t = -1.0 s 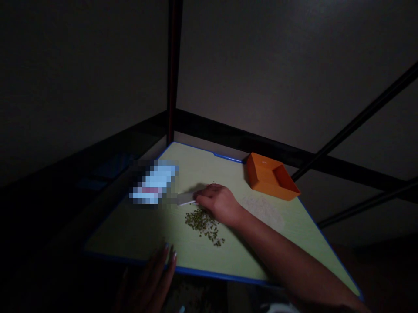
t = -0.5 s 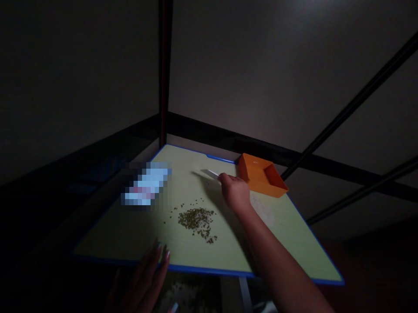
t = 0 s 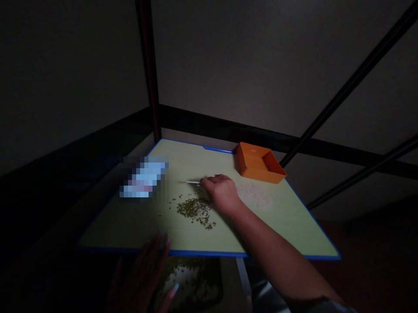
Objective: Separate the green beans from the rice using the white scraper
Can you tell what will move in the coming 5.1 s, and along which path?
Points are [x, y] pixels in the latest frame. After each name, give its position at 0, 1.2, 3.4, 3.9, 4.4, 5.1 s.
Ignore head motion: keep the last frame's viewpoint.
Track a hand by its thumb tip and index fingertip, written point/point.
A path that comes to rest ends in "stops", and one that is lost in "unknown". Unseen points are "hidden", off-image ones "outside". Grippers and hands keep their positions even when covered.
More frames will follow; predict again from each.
white plastic scraper: [193, 183] [204, 181] [202, 187] [209, 168] [200, 185] [225, 181]
right hand: [203, 188]/[202, 186] [217, 183]/[213, 184] [210, 183]/[204, 179] [219, 171]/[218, 174] [207, 186]/[208, 188] [231, 170]/[232, 173]

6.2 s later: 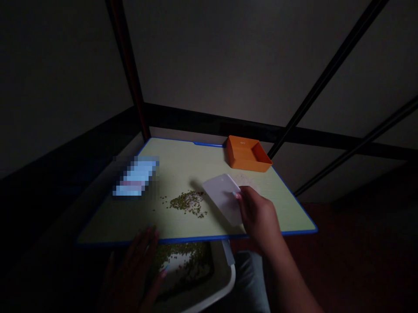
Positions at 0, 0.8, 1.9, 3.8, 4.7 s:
white plastic scraper: [224, 197] [218, 232] [229, 229] [236, 203] [224, 226]
right hand: [235, 198]/[231, 196] [236, 248]/[221, 237] [247, 247]/[234, 235] [246, 216]/[239, 208] [238, 243]/[227, 231]

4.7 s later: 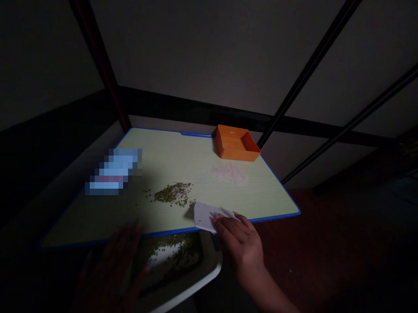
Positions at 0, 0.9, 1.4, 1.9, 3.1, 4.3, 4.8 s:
white plastic scraper: [210, 217] [222, 203] [224, 214] [210, 217] [196, 214] [245, 207] [243, 197]
left hand: [139, 263]/[137, 232] [140, 264]/[138, 232] [142, 263]/[138, 232] [143, 264]/[139, 232] [142, 265]/[139, 233] [140, 266]/[138, 234] [130, 261]/[136, 232]
right hand: [224, 232]/[212, 222] [242, 216]/[232, 206] [231, 198]/[229, 195] [217, 201]/[212, 196] [198, 197]/[192, 194] [256, 194]/[255, 200] [255, 190]/[250, 186]

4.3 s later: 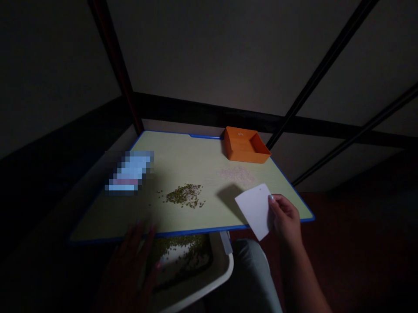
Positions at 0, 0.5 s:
white plastic scraper: [256, 210] [253, 199]
left hand: [154, 261]/[152, 232] [146, 257]/[150, 229]
right hand: [267, 197]/[266, 202] [265, 192]/[261, 188]

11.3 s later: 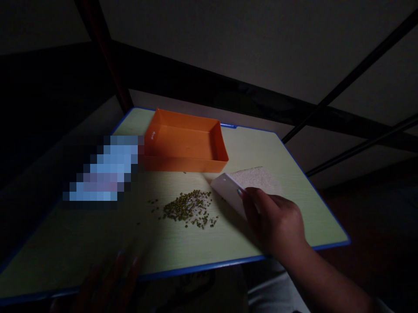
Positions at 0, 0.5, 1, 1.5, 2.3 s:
white plastic scraper: [231, 192] [240, 196] [252, 222] [233, 269] [252, 248]
right hand: [246, 195]/[244, 199] [261, 199]/[255, 199] [275, 228]/[265, 227] [260, 281]/[246, 273] [284, 273]/[271, 263]

